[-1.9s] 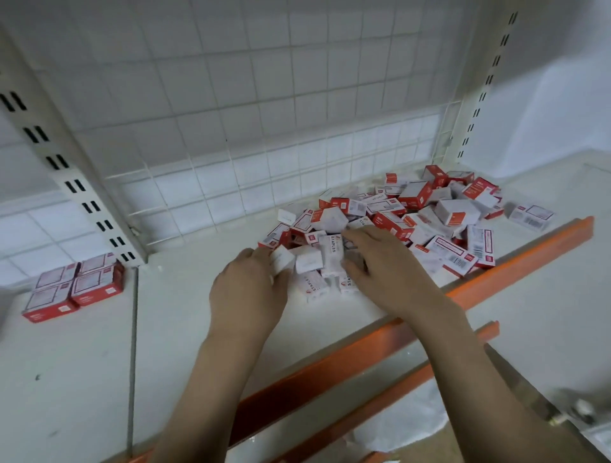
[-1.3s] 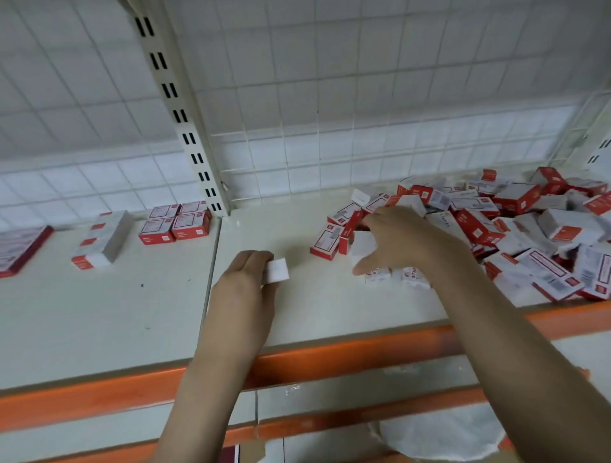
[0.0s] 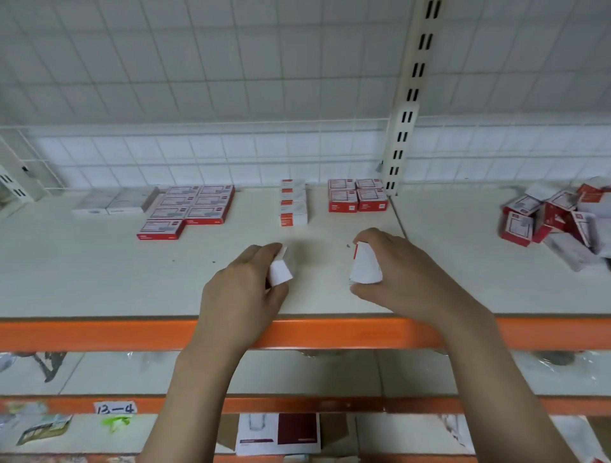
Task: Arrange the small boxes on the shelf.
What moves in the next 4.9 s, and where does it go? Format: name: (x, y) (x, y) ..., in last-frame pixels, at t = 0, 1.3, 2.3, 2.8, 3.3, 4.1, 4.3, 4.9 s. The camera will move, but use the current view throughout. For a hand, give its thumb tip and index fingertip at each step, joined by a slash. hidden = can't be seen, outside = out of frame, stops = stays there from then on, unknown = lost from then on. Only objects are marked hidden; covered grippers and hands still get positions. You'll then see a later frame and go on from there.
white and orange paper clip box: (279, 269) (290, 248) (247, 222) (249, 225) (247, 244) (247, 249) stops
white and orange paper clip box: (366, 264) (355, 243) (302, 243) (307, 249) (302, 242) (300, 244) (292, 235) (292, 228)
left hand: (281, 274)/(282, 239) (296, 263)/(286, 233) (253, 237)/(247, 209) (255, 237)/(251, 206) (257, 255)/(251, 228) (256, 258)/(250, 230) (252, 258)/(251, 232) (248, 265)/(250, 247)
right hand: (349, 281)/(351, 236) (352, 255)/(354, 227) (303, 248)/(293, 217) (301, 262)/(307, 222) (286, 258)/(305, 231) (309, 244)/(302, 226) (295, 237)/(294, 219) (298, 229)/(297, 210)

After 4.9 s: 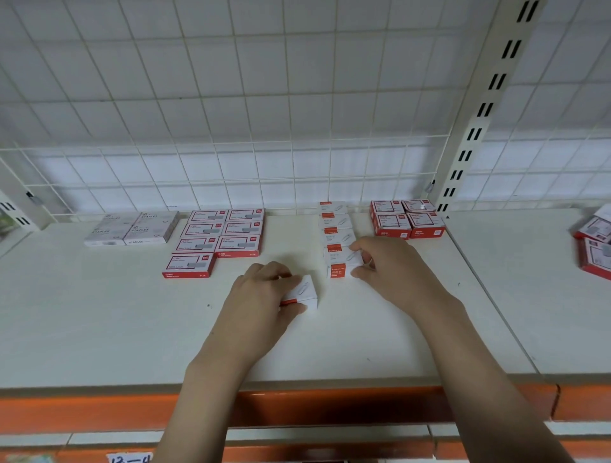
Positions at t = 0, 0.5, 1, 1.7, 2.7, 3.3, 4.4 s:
white and orange paper clip box: (300, 294) (356, 293) (355, 281) (348, 281) stops
flat red and white staple box: (596, 258) (596, 258) (596, 258) (596, 258) (604, 256) (591, 270) (553, 275)
flat red and white staple box: outside outside outside outside outside outside (610, 255)
left hand: (299, 312)/(298, 287) (352, 316)/(350, 293) (349, 304)/(348, 281) (520, 319)/(521, 286) outside/(584, 244) (606, 280)/(566, 264) (550, 285)/(549, 259)
right hand: (352, 265)/(348, 241) (390, 266)/(386, 242) (412, 271)/(407, 250) (601, 349)/(604, 317) outside outside outside

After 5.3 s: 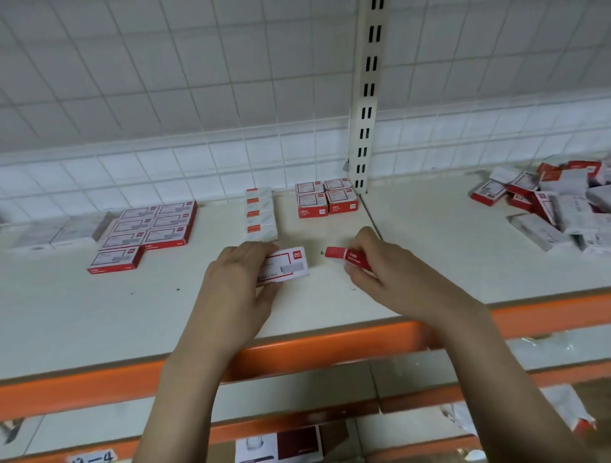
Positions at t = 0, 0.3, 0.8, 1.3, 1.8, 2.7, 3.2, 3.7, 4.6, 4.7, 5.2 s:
flat red and white staple box: (283, 265) (247, 274) (177, 287) (181, 289) (140, 295) (73, 285) (84, 295) (106, 284) (94, 279) (94, 279) hidden
flat red and white staple box: (347, 256) (318, 262) (277, 271) (276, 268) (227, 288) (159, 262) (155, 255) stops
left hand: (274, 281)/(276, 251) (241, 294)/(242, 260) (171, 307)/(178, 273) (176, 311)/(175, 276) (130, 317)/(133, 284) (62, 301)/(83, 271) (79, 310)/(101, 276) (97, 311)/(101, 285) (237, 281)/(244, 259) (290, 277)/(293, 252) (393, 280)/(389, 255)
right hand: (341, 263)/(352, 257) (302, 274)/(307, 236) (258, 292)/(258, 252) (251, 294)/(256, 252) (205, 308)/(209, 273) (141, 275)/(149, 254) (133, 272)/(137, 252) (145, 278)/(149, 253) (295, 277)/(297, 243) (346, 278)/(343, 240) (456, 280)/(444, 247)

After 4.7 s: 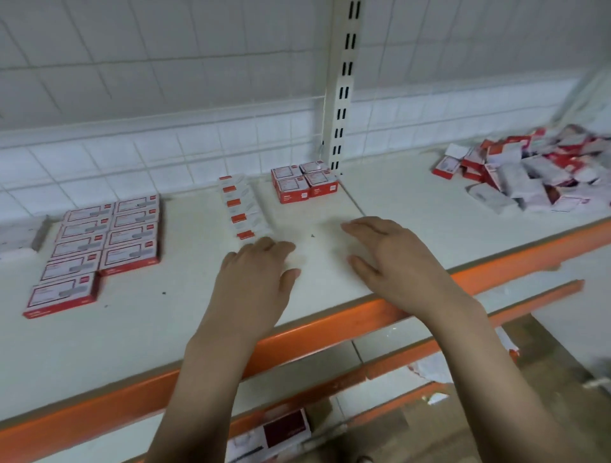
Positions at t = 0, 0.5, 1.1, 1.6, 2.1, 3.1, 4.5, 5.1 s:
white STAPLES box: (493, 199) (493, 199) (493, 199) (493, 199) (493, 199) (485, 199) (270, 281) (249, 259)
white STAPLES box: (516, 179) (516, 179) (516, 179) (519, 180) (527, 180) (545, 203) (356, 253) (322, 239)
left hand: (298, 261)/(295, 236) (393, 252)/(384, 230) (450, 217)/(439, 201) (482, 208)/(466, 194) (513, 212)/(476, 186) (513, 218)/(490, 172) (281, 310)/(295, 249) (270, 281)/(245, 229)
right hand: (351, 255)/(342, 219) (444, 245)/(429, 217) (502, 227)/(496, 199) (520, 197)/(513, 160) (529, 198)/(522, 158) (547, 224)/(540, 173) (338, 283)/(332, 249) (321, 259)/(308, 211)

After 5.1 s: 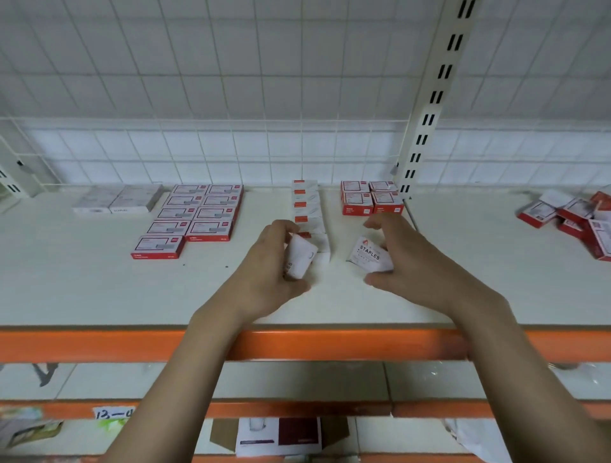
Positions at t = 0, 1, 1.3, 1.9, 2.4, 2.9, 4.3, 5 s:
white STAPLES box: (299, 256) (188, 216) (109, 220) (80, 227) (83, 224) (86, 215) (63, 212) hidden
white STAPLES box: (370, 255) (262, 215) (184, 223) (133, 226) (121, 221) (120, 226) (125, 216) (125, 216)
left hand: (312, 281)/(302, 229) (169, 233)/(185, 207) (94, 233)/(114, 211) (68, 248)/(76, 224) (68, 252)/(81, 236) (72, 244)/(86, 228) (80, 257)/(84, 232) (327, 318)/(335, 289)
right hand: (364, 273)/(362, 226) (268, 228)/(252, 195) (187, 236)/(179, 204) (133, 237)/(132, 208) (117, 230)/(115, 201) (113, 229)/(110, 205) (109, 237)/(123, 215) (395, 326)/(402, 292)

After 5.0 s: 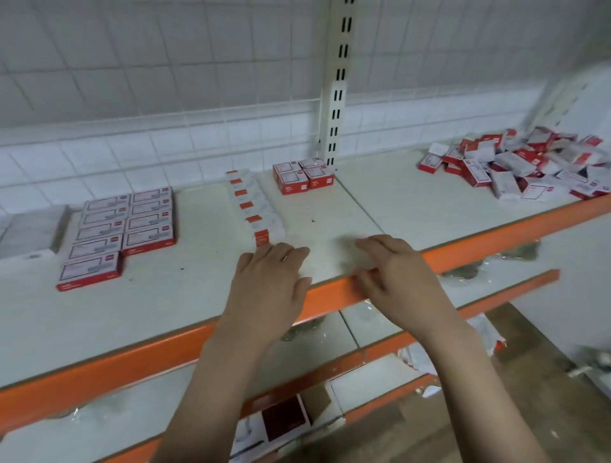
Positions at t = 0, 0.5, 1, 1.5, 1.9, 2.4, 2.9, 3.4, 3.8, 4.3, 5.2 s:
white STAPLES box: (505, 185) (505, 185) (505, 185) (505, 185) (506, 185) (505, 187) (512, 193) (478, 212) (419, 215) (290, 228) (264, 222)
red and white box with barcode: (537, 189) (537, 189) (537, 189) (537, 189) (537, 189) (537, 189) (538, 188) (533, 186) (472, 196) (372, 207) (357, 213)
left hand: (302, 282)/(301, 255) (385, 260)/(378, 236) (422, 203)/(420, 183) (475, 193)/(466, 177) (525, 198)/(506, 164) (530, 201)/(509, 168) (549, 209)/(505, 175) (500, 224)/(475, 187) (435, 229)/(422, 181) (309, 242)/(296, 191) (286, 238)/(274, 202)
right hand: (359, 270)/(357, 242) (441, 261)/(439, 239) (472, 222)/(471, 202) (519, 201)/(513, 184) (557, 200)/(552, 184) (561, 198)/(557, 181) (537, 194)/(530, 180) (531, 191)/(531, 183) (472, 203)/(462, 183) (370, 213)/(365, 194) (350, 239)/(338, 197)

